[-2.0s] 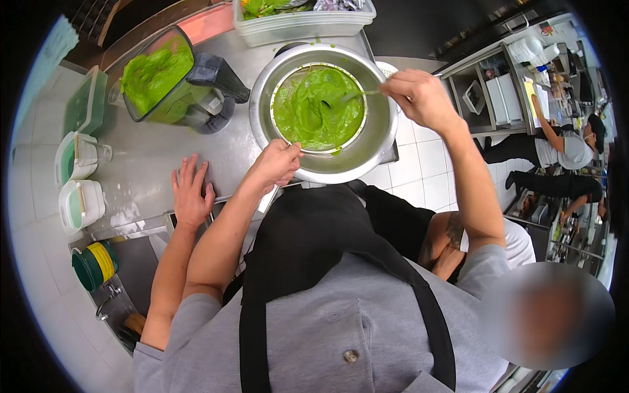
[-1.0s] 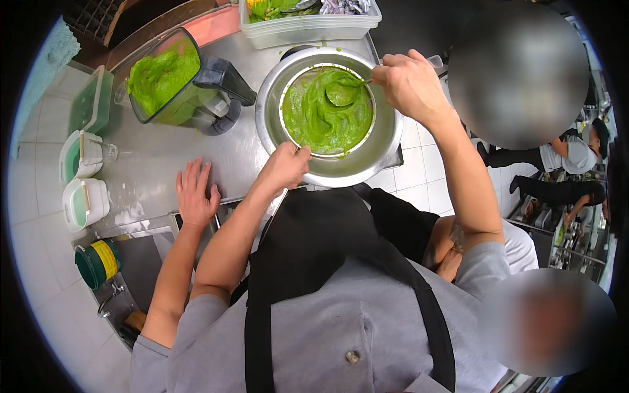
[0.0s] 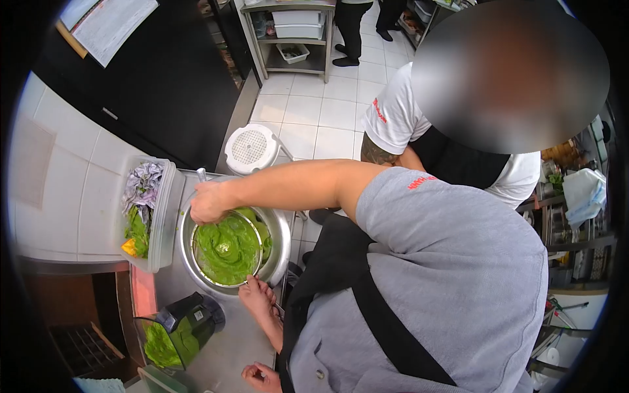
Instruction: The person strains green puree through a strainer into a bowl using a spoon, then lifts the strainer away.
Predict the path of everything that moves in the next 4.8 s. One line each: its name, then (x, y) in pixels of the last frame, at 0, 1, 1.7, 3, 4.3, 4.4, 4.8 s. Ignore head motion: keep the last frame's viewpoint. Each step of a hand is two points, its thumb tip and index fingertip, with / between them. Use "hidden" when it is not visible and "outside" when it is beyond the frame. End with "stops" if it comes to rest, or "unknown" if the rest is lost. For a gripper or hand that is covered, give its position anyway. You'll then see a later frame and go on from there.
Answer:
metal spoon: (215, 228) (221, 226) (230, 224) (226, 232) (246, 219) stops
round metal mesh strainer: (226, 250) (223, 249) (219, 249) (214, 250) (218, 244) stops
right hand: (214, 221)/(211, 221) (229, 218)/(224, 219) (236, 217)/(229, 219) (242, 224)/(229, 227) outside outside (239, 203)/(222, 195)

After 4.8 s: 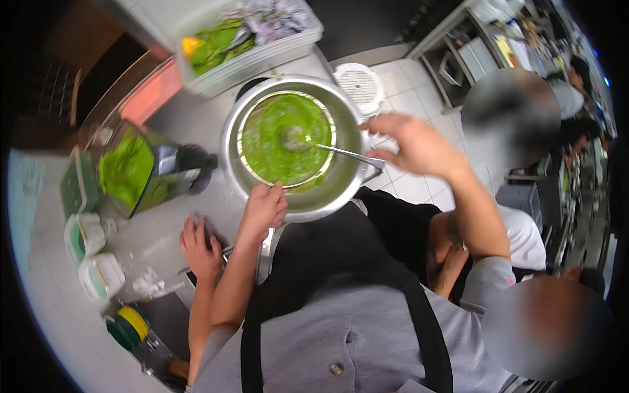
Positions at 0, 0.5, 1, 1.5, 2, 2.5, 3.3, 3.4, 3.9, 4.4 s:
metal spoon: (334, 149) (325, 135) (321, 138) (329, 123) (317, 139) (320, 128) (316, 114) (318, 113) (317, 129) (312, 118)
left hand: (279, 181)/(284, 195) (280, 184)/(285, 195) (279, 185)/(284, 197) (282, 185)/(286, 195) (285, 186)/(288, 197) (284, 188)/(288, 200) stops
right hand: (374, 155)/(367, 130) (358, 148)/(341, 134) (357, 157)/(330, 142) (356, 153)/(338, 121) (349, 170)/(331, 141) (335, 128)/(339, 123) (320, 108)/(341, 102) (331, 107)/(352, 105) (323, 126)/(333, 121) (325, 110)/(338, 103)

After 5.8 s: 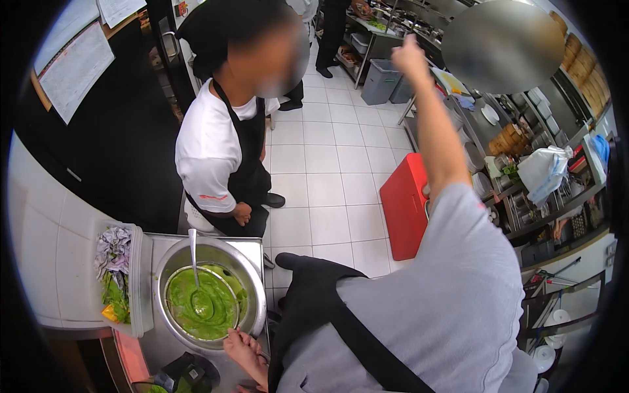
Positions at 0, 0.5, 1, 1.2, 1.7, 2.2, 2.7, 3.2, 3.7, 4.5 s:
metal spoon: (196, 275) (196, 275) (199, 281) (201, 276) (206, 276) (207, 307) stops
round metal mesh strainer: (202, 303) (204, 307) (205, 305) (205, 306) (205, 307) (202, 313) (205, 313) (220, 317) (228, 338) (228, 372)
large stainless steel bowl: (209, 292) (209, 292) (209, 292) (209, 292) (209, 292) (209, 292) (208, 295) (215, 305) (222, 325) (220, 349)
left hand: (225, 328)/(238, 330) (228, 330)/(240, 333) (231, 330)/(243, 333) (232, 330)/(244, 332) (235, 330)/(245, 330) (232, 330)/(244, 329) (237, 325)/(248, 323) (250, 324)/(261, 320) (260, 340)/(269, 333) (257, 375)/(264, 369)
right hand: (395, 49)/(410, 38) (308, 126)/(315, 125) (215, 270)/(198, 264) (213, 272)/(199, 268) (201, 280)/(196, 278) (175, 253)/(176, 247) (199, 250)/(192, 250) (214, 263)/(209, 264) (218, 283)/(215, 284) (222, 312)/(217, 312)

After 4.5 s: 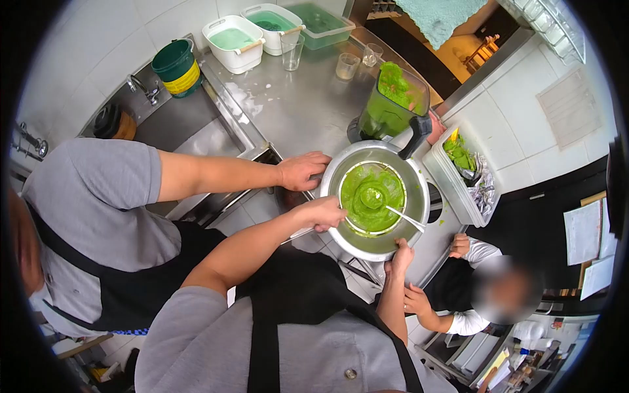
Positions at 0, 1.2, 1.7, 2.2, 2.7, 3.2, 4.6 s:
metal spoon: (395, 211) (395, 211) (395, 211) (390, 203) (401, 186) (403, 197) (418, 204)
round metal mesh strainer: (372, 198) (371, 164) (380, 177) (382, 173) stops
large stainless steel bowl: (374, 200) (368, 183) (376, 197) (379, 190) stops
left hand: (347, 214)/(341, 221) (344, 171)/(336, 179) (350, 179)/(341, 185) (351, 176)/(343, 184) (355, 180)/(345, 185) (354, 177)/(345, 183) (353, 171)/(344, 176)
right hand: (397, 240)/(399, 234) (392, 215)/(395, 212) (400, 232)/(405, 235) (405, 202)/(410, 201) (410, 201)/(413, 186) (414, 213)/(414, 196) (523, 314)/(539, 306)

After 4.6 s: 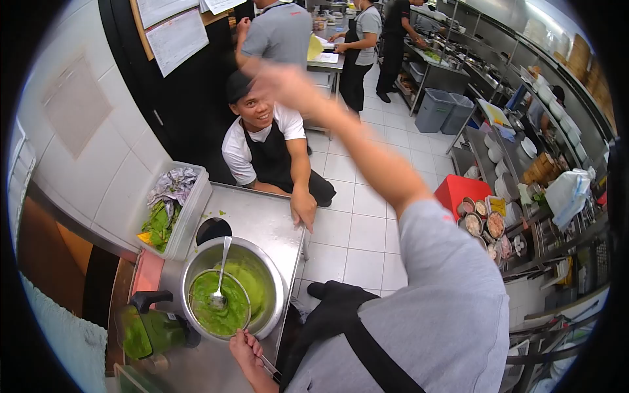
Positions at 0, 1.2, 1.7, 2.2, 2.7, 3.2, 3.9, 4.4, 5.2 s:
left hand: (237, 328)/(246, 332) (238, 326)/(247, 330) (239, 325)/(250, 330) (243, 322)/(248, 327) (243, 326)/(253, 330) (243, 324)/(254, 329) (242, 323)/(252, 326) (243, 322)/(252, 325) (243, 320)/(256, 321)
right hand: (264, 101)/(250, 85) (374, 6)/(383, 3) (360, 7)/(368, 4) outside outside (231, 251)/(222, 253) (229, 261)/(220, 265) (225, 262)/(226, 262) (231, 270)/(231, 270)

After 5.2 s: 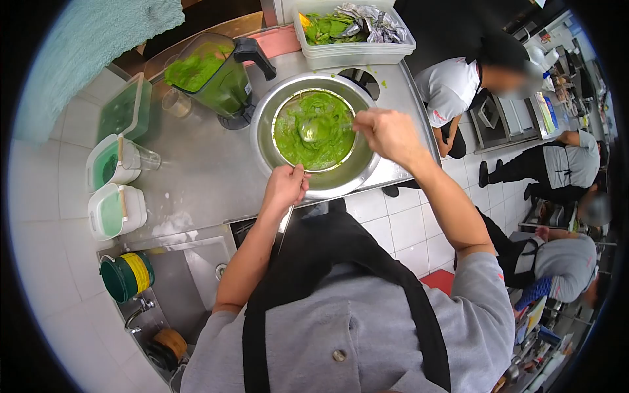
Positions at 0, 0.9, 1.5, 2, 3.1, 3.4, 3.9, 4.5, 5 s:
metal spoon: (339, 128) (341, 105) (333, 118) (339, 117) (344, 98) (339, 107) (333, 111) (340, 110) (330, 101)
right hand: (361, 128)/(361, 127) (365, 100)/(359, 99) (362, 109)/(354, 109) (365, 107)/(357, 108) (363, 89)/(361, 88) (359, 98)/(358, 95) (350, 106)/(351, 105) (360, 111)/(351, 107) (359, 107)/(351, 103)

